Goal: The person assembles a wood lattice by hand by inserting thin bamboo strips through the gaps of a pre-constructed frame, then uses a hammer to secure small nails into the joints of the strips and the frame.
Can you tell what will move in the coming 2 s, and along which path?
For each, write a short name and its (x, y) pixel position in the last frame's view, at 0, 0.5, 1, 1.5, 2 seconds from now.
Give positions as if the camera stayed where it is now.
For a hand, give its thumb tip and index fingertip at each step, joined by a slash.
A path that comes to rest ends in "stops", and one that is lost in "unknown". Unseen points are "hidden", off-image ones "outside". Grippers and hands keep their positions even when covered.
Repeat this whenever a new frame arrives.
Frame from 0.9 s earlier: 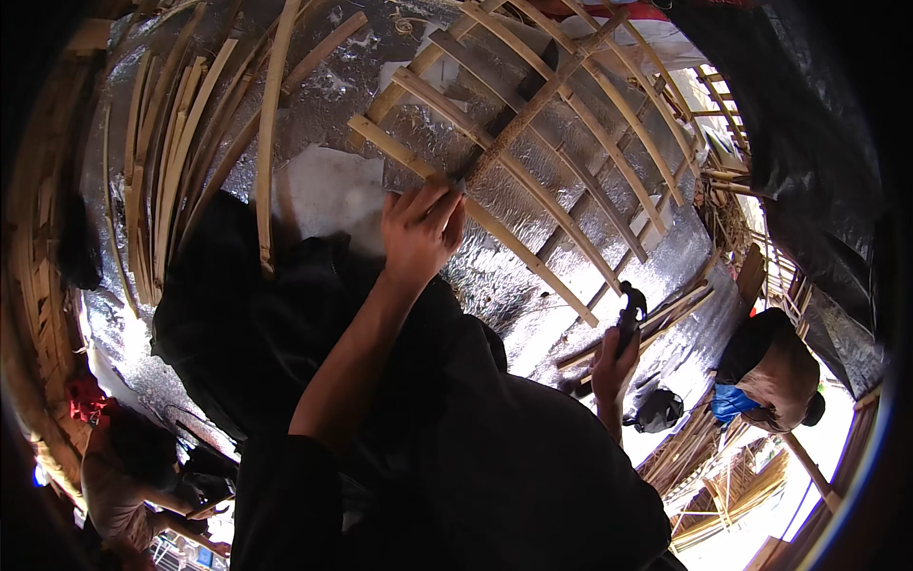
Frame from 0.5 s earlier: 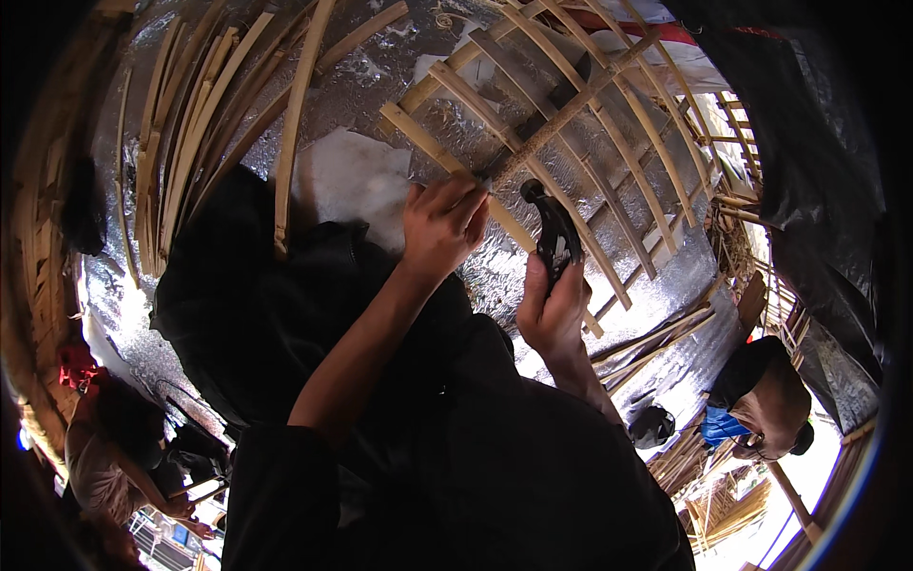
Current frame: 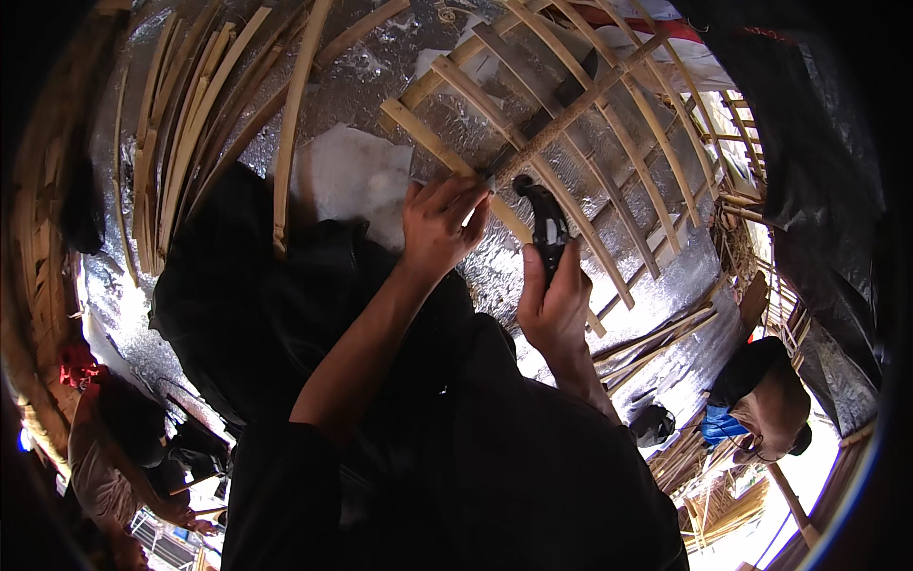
black claw hammer: (549, 231) (554, 173) (538, 163) (536, 162) (541, 154)
right hand: (520, 257)/(537, 238) (526, 187)/(545, 185) (510, 175)/(527, 174) stops

